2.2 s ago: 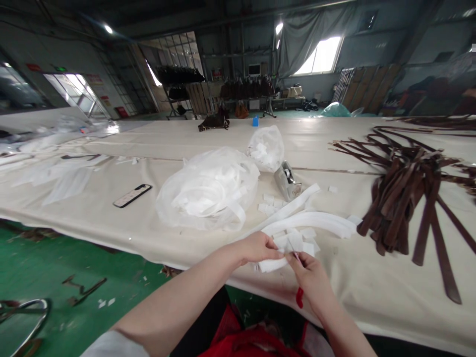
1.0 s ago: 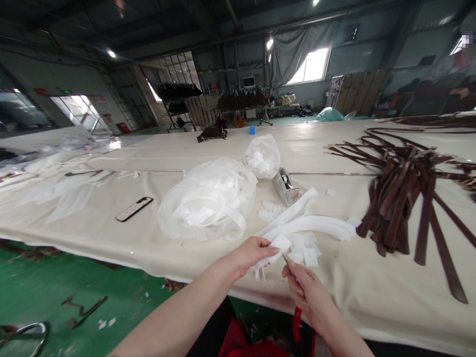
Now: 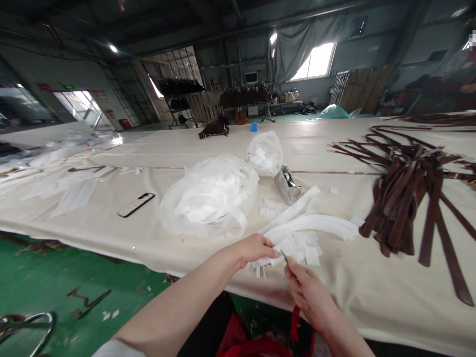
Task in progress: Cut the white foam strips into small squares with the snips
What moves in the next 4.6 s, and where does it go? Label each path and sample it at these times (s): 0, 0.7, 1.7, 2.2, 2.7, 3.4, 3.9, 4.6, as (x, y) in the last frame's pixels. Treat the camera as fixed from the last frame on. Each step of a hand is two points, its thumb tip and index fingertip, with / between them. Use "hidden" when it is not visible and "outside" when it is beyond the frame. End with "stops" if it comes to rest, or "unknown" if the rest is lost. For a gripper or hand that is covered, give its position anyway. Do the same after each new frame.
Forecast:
metal snips with red ribbon: (287, 262) (285, 260) (299, 252) (307, 248) (307, 248) (292, 265) (290, 265) (289, 259)
short bunch of white foam strips: (266, 257) (265, 257) (277, 255) (283, 261) (281, 260) (271, 252) (269, 255) (267, 258)
left hand: (286, 260)/(279, 259) (287, 260)/(278, 258) (281, 262)/(287, 260) (287, 255)/(285, 261) (289, 256)/(283, 264) (281, 248)/(276, 254) (281, 248)/(276, 256) (288, 256)/(281, 261)

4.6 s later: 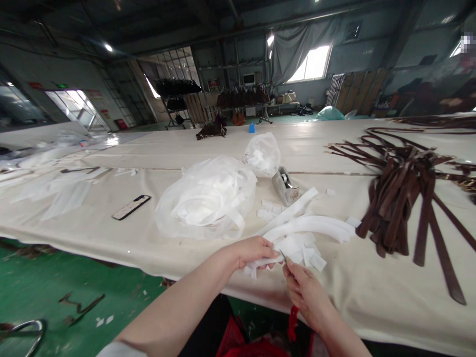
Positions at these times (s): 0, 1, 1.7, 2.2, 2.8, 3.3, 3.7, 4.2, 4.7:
metal snips with red ribbon: (286, 262) (290, 259) (284, 264) (283, 267) (281, 264) (279, 261) (280, 259) (307, 247) (317, 239)
short bunch of white foam strips: (265, 261) (265, 268) (264, 249) (264, 257) (262, 259) (264, 259) (263, 261) hidden hidden
left hand: (285, 259)/(279, 264) (286, 266)/(274, 271) (274, 244)/(270, 247) (278, 259)/(275, 260) (279, 262)/(276, 263) (275, 261)/(275, 264) (272, 262)/(273, 265) (291, 263)/(281, 239) (321, 272)/(301, 229)
right hand: (288, 258)/(286, 276) (279, 258)/(283, 266) (285, 256)/(282, 273) (281, 258)/(280, 273) (281, 257)/(281, 274) (279, 255)/(280, 270) (281, 256)/(282, 268) (302, 245)/(312, 259) (320, 256)/(313, 243)

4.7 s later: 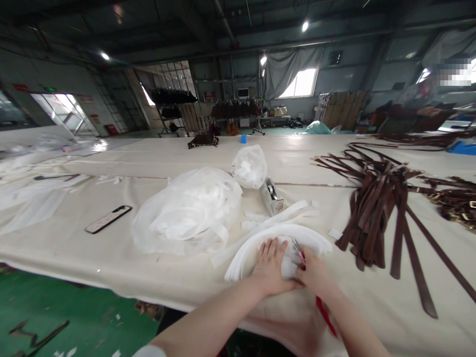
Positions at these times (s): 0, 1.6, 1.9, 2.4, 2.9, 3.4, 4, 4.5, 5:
metal snips with red ribbon: (300, 253) hidden (305, 253) (306, 234) (310, 256) (289, 238) (286, 225) (282, 214) (266, 218)
long bundle of white foam strips: (278, 230) (278, 230) (278, 230) (268, 229) (270, 232) (256, 232) (251, 221) (247, 229) (242, 217)
pile of cut white foam squares: (289, 261) (247, 169) stops
left hand: (302, 290)/(285, 243) (258, 169)/(251, 161) (261, 168)/(256, 163) (269, 248)/(256, 227) (262, 245)/(261, 241) (248, 242)/(250, 239) (241, 232)/(243, 232) (238, 239)/(242, 237) (235, 224)/(239, 219)

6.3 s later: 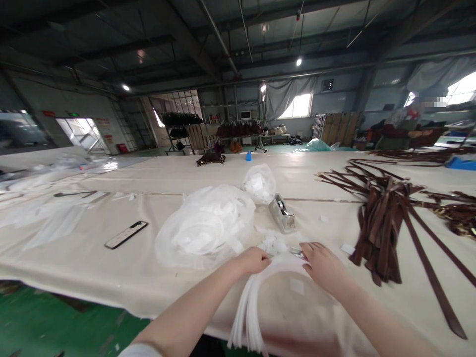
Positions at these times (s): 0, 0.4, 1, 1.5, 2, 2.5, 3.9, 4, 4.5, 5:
metal snips with red ribbon: (299, 254) (295, 301) (286, 255) (289, 240) (285, 225) (233, 237) (238, 274) (236, 275) (221, 321) (217, 324)
long bundle of white foam strips: (275, 263) (275, 261) (273, 254) (253, 228) (210, 217) (208, 234) (213, 299) (212, 300) (170, 339) (171, 353)
left hand: (271, 263)/(269, 267) (270, 266)/(270, 266) (268, 261)/(267, 261) (243, 234)/(244, 234) (206, 222)/(208, 220) (203, 233)/(208, 229) (221, 271)/(230, 272) (217, 266)/(224, 268) (188, 303)/(197, 315) (191, 319)/(203, 333)
right hand: (308, 262)/(303, 259) (296, 306)/(297, 312) (282, 262)/(284, 264) (290, 249)/(289, 249) (278, 231)/(281, 233) (212, 250)/(226, 246) (213, 287)/(226, 288) (215, 289)/(229, 291) (216, 305)/(220, 346) (215, 305)/(216, 343)

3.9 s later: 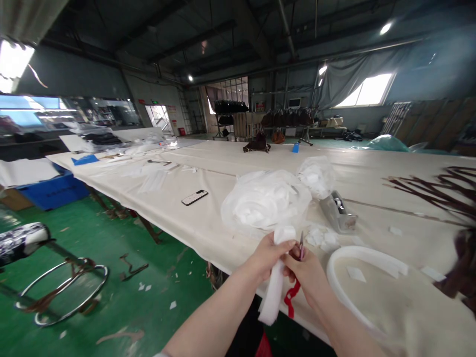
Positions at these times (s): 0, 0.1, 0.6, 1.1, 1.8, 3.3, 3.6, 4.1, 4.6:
metal snips with red ribbon: (302, 248) (299, 249) (288, 279) (284, 280) (298, 289) (303, 304) (302, 302) (304, 305) (303, 313)
long bundle of white foam strips: (280, 260) (278, 261) (246, 275) (248, 284) (269, 294) (257, 302) (258, 303) stops
left hand: (294, 239)/(296, 244) (287, 235)/(288, 240) (259, 256)/(264, 267) (264, 267)/(270, 282) (281, 275)/(286, 294) (287, 295)/(293, 310) (288, 296)/(295, 312) (287, 301)/(292, 317) (288, 321)/(279, 316)
right hand: (278, 252)/(289, 256) (279, 253)/(291, 259) (285, 265)/(287, 296) (282, 265)/(282, 293) (302, 275)/(295, 303) (300, 289)/(303, 323) (300, 289)/(303, 325) (303, 293)/(301, 325) (298, 299)/(311, 340)

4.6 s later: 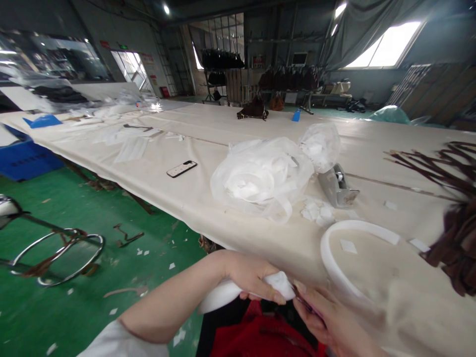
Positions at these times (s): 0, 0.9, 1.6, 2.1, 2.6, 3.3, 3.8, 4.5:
metal snips with red ribbon: (299, 295) (302, 284) (288, 292) (289, 301) (295, 315) (290, 312) (293, 309) (289, 316)
long bundle of white foam strips: (253, 288) (253, 278) (251, 279) (260, 282) (266, 294) (274, 306) (266, 293) (274, 307)
left hand: (283, 305)/(273, 299) (277, 298)/(267, 295) (251, 268)/(264, 291) (273, 304)/(269, 306) (281, 338)/(282, 324) (275, 332)/(276, 324) (271, 349)/(273, 320) (276, 349)/(270, 324)
right hand: (295, 282)/(305, 319) (302, 276)/(308, 314) (289, 277)/(282, 310) (288, 282)/(284, 314) (297, 304)/(296, 348) (288, 299)/(302, 337) (294, 301)/(306, 350) (289, 300)/(294, 346)

